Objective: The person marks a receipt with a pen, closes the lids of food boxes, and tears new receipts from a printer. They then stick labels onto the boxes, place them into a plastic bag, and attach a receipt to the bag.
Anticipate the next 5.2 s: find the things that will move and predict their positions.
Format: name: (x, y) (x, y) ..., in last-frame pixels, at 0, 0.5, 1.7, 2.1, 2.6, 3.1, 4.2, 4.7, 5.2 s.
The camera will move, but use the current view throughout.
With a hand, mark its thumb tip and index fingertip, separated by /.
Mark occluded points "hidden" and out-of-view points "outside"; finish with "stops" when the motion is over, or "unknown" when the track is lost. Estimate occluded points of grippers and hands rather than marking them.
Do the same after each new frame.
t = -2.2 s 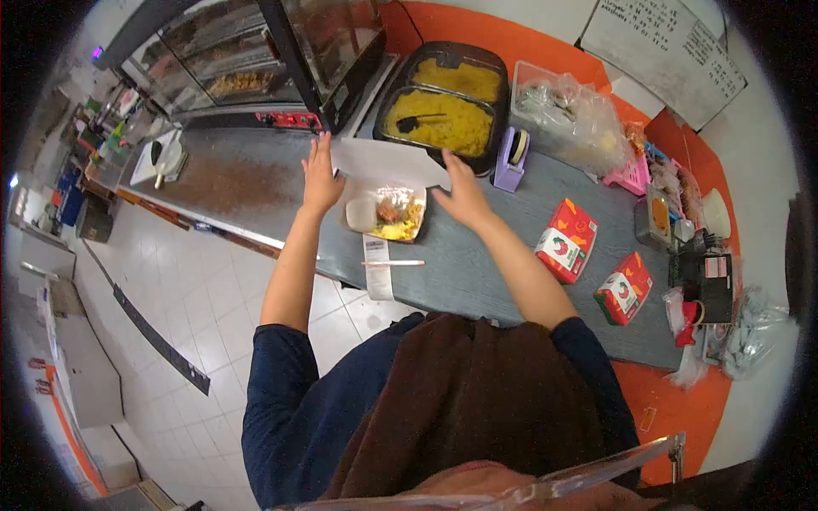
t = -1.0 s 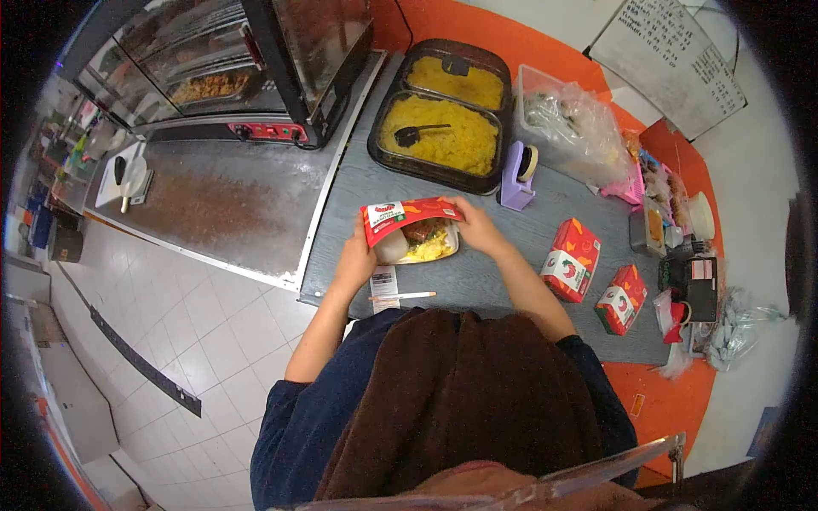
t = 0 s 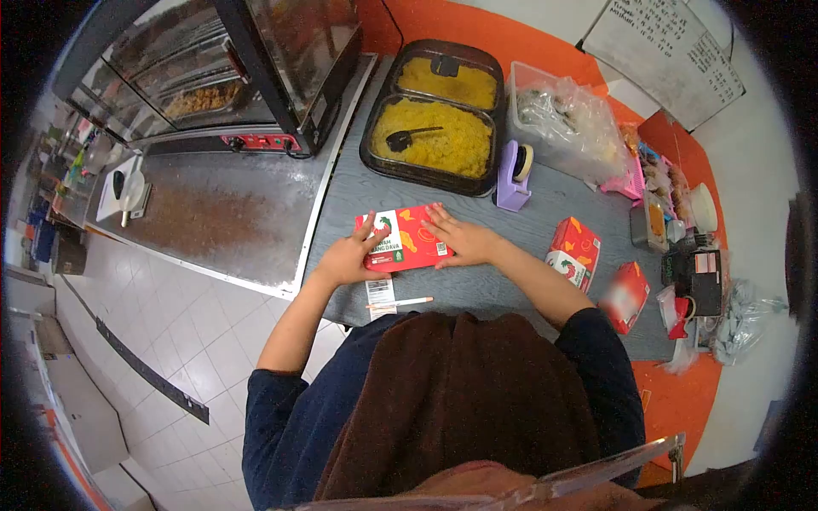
red takeaway food box: (405, 239) (408, 233) (412, 211) (408, 212) (406, 215) (401, 232) (414, 235) (430, 252) (427, 251)
long paper receipt: (381, 298) (381, 298) (381, 298) (381, 298) (381, 298) (381, 298) (401, 224) (431, 254) (432, 255)
white pen: (401, 303) (401, 303) (401, 303) (401, 303) (401, 303) (401, 303) (473, 256) (497, 281) (497, 281)
left hand: (386, 278)/(389, 230) (398, 275)/(391, 229) (410, 246)/(399, 205) (408, 246)/(399, 207) (406, 248)/(398, 206) (377, 290)/(344, 271) (405, 237)/(393, 211) (427, 270)/(431, 243) (428, 271)/(427, 243)
right hand: (437, 267)/(425, 220) (435, 254)/(419, 232) (520, 203)/(520, 203) (422, 241)/(439, 203) (414, 245)/(437, 208) (425, 258)/(446, 222) (474, 258)/(495, 225) (454, 244)/(467, 211) (446, 251)/(460, 215)

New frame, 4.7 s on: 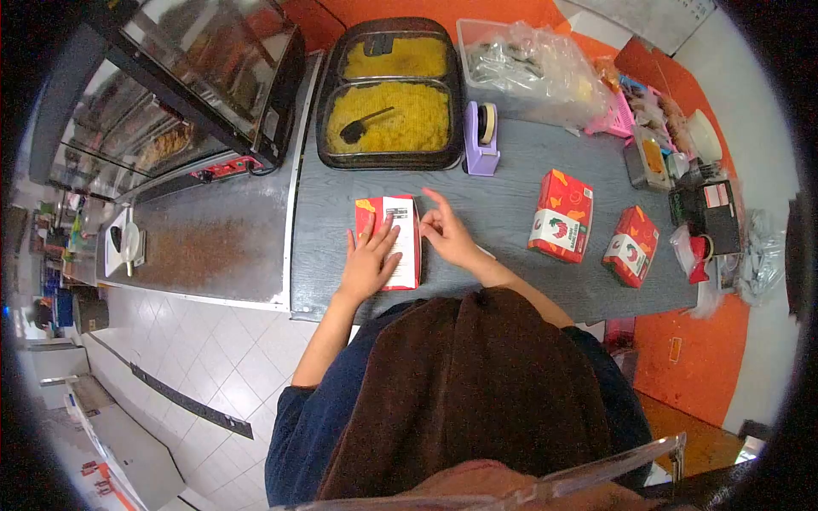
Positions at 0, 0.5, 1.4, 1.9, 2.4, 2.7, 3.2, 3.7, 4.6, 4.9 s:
red takeaway food box: (387, 243) (384, 242) (462, 304) hidden hidden hidden hidden (610, 479) stops
long paper receipt: (400, 241) (400, 242) (402, 250) (447, 274) (497, 300) stops
white label backing strip: hidden hidden (652, 492) (645, 493) (648, 502) (647, 507) (657, 510) stops
left hand: (399, 258)/(397, 230) (400, 259)/(394, 230) (379, 233)/(391, 222) (468, 274)/(487, 271) (626, 440)/(635, 436) (639, 474)/(642, 467) (641, 475)/(642, 475) (632, 478)/(633, 477) stops
right hand: (421, 226)/(427, 189) (416, 235)/(424, 194) (558, 348)/(563, 338) (630, 480)/(626, 481) (645, 475)/(649, 479) (642, 476)/(647, 478) (640, 477)/(646, 474) (638, 501)/(640, 501) (639, 489)/(640, 487) (636, 491)/(637, 489)

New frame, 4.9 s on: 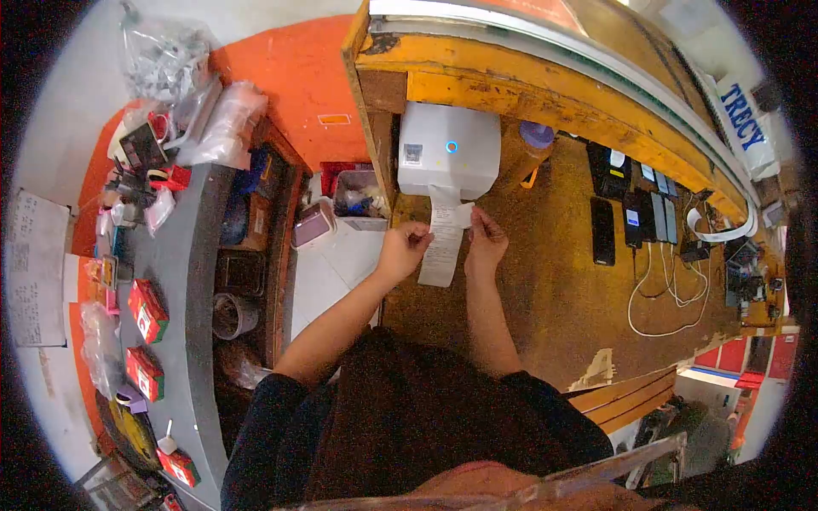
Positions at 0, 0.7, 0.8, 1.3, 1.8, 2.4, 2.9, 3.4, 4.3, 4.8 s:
white printed sticker label: (463, 216) (403, 245) (403, 247) (392, 237) (381, 236) (406, 249) (384, 254) (383, 257) (380, 262) (378, 268)
white printed sticker label: hidden hidden hidden hidden (389, 265) (408, 282) (388, 285) (389, 289) (382, 296) (381, 301)
left hand: (430, 237)/(427, 232) (427, 252)/(430, 239) (431, 245)/(429, 230) (423, 237)/(423, 227) (413, 236)/(418, 231) (426, 260)/(423, 244) (424, 261)/(428, 254) (422, 260)/(424, 255) (425, 277)/(427, 260) (422, 284)/(422, 257)
right hand: (473, 215)/(474, 210) (413, 271)/(414, 253) (428, 252)/(430, 236) (433, 229)/(434, 219) (395, 288)/(395, 277) (456, 245)/(461, 234) (435, 263)/(443, 245) (435, 265)/(442, 249) (436, 273)/(441, 262) (432, 280)/(434, 268)

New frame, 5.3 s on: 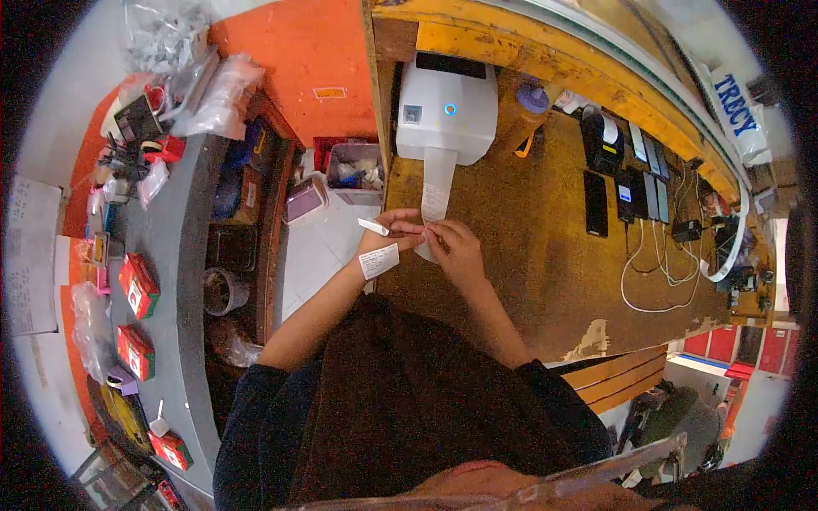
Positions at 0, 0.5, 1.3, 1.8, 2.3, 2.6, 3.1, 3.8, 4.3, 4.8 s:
white printed sticker label: (373, 226) (390, 231) (386, 217) (394, 222) (192, 321) (135, 372) (104, 351) (128, 306) (137, 293) (134, 284)
white printed sticker label: (378, 262) (380, 258) (383, 253) (387, 257) (213, 350) (157, 393) (118, 365) (142, 314) hidden hidden
white printed sticker label: hidden (376, 247) (345, 255) (355, 259) (203, 375) (156, 414) (121, 387) (145, 339) (150, 323) (147, 317)
white printed sticker label: hidden hidden hidden (497, 194) (195, 327) (124, 363) (95, 332) (107, 274) (118, 266) (118, 254)
left hand: (419, 239)/(417, 214) (415, 246)/(414, 226) (411, 241)/(422, 210) (411, 245)/(418, 216) (213, 308)/(222, 291) (143, 352)/(139, 339) (105, 334)/(102, 325) (132, 294)/(124, 291) (143, 282)/(128, 284) (140, 273)/(131, 280)
right hand: (427, 237)/(431, 227) (390, 272)/(392, 258) (429, 215)/(433, 200) (508, 202)/(508, 196) (238, 324)/(226, 314) (158, 356)/(140, 348) (110, 315)/(111, 312) (118, 262)/(121, 263) (130, 258)/(132, 257) (131, 251)/(132, 248)

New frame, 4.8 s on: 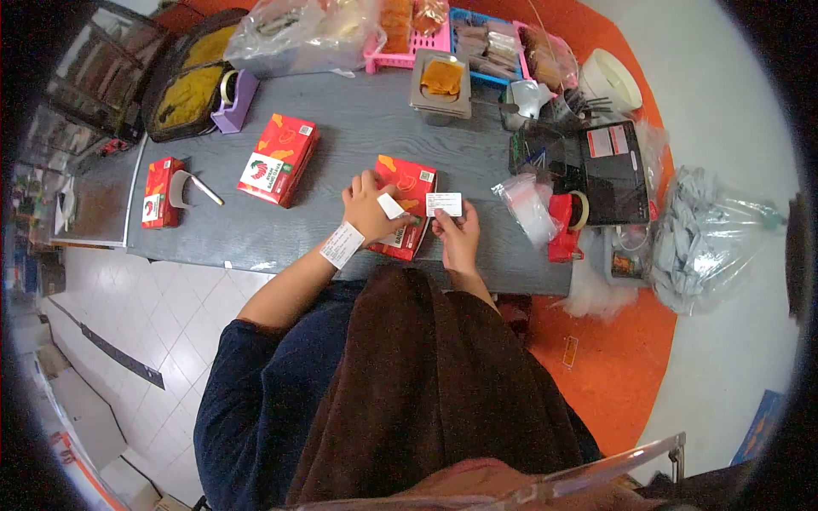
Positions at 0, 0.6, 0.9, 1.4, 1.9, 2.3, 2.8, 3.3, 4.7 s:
white printed sticker label: (390, 206) (380, 212) (381, 212) (383, 212) (381, 212) (381, 212) (352, 204) (210, 171) (189, 194)
white printed sticker label: hidden hidden hidden hidden hidden hidden (336, 244) (207, 215) (177, 231)
white printed sticker label: (341, 245) (338, 242) (339, 241) (340, 241) (340, 241) (339, 241) (305, 246) (193, 235) (181, 250)
white printed sticker label: (444, 204) (422, 206) (422, 209) (421, 211) (418, 210) stops
left hand: (408, 226)/(394, 195) (408, 232)/(406, 191) (407, 231)/(405, 191) (407, 232)/(405, 193) (408, 232)/(406, 193) (407, 230)/(405, 192) (384, 212)/(383, 189) (241, 169)/(245, 160) (209, 193)/(211, 186)
right hand: (444, 209)/(448, 206) (426, 210)/(429, 216) (424, 211)/(430, 221) (430, 212)/(423, 215) (428, 212)/(424, 216) (426, 225)/(436, 209) (411, 228)/(415, 216) (220, 210)/(225, 208) (187, 226)/(190, 225)

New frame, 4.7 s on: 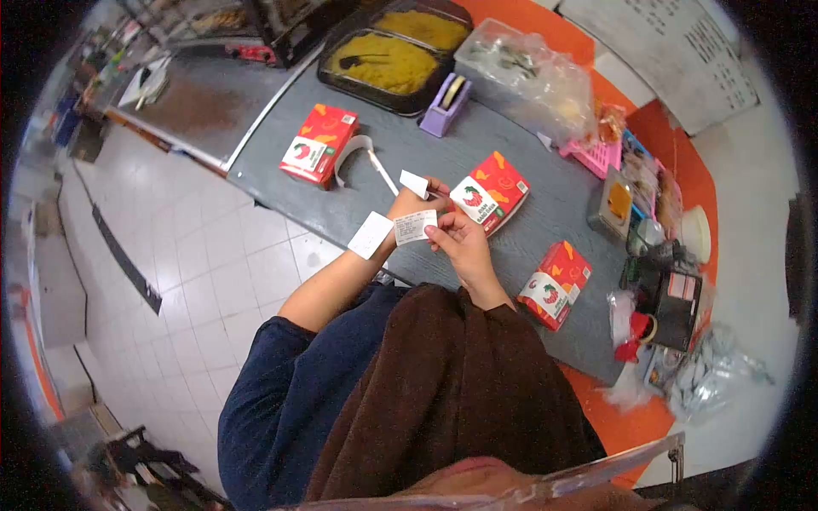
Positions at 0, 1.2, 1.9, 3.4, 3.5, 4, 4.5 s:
long paper receipt: (348, 153) (323, 144) stops
white printed sticker label: (414, 184) (299, 135) (299, 151) (289, 165) (286, 151) (416, 140) (444, 168)
white printed sticker label: (415, 226) (383, 87) (321, 89) (316, 129) stops
white printed sticker label: (369, 235) (259, 170) (266, 184) (252, 187) (246, 175) (352, 165) (429, 217)
left hand: (448, 201)/(446, 194) (314, 141)/(308, 129) (306, 150)/(303, 147) (305, 159)/(309, 146) (304, 148)/(305, 139) (421, 138)/(421, 126) (491, 240)/(499, 222)
right hand: (430, 228)/(430, 227) (346, 116)/(382, 102) (319, 118)/(331, 98) (321, 129)/(329, 108) (337, 111)/(349, 99) (364, 159)/(372, 137) (467, 204)/(471, 186)

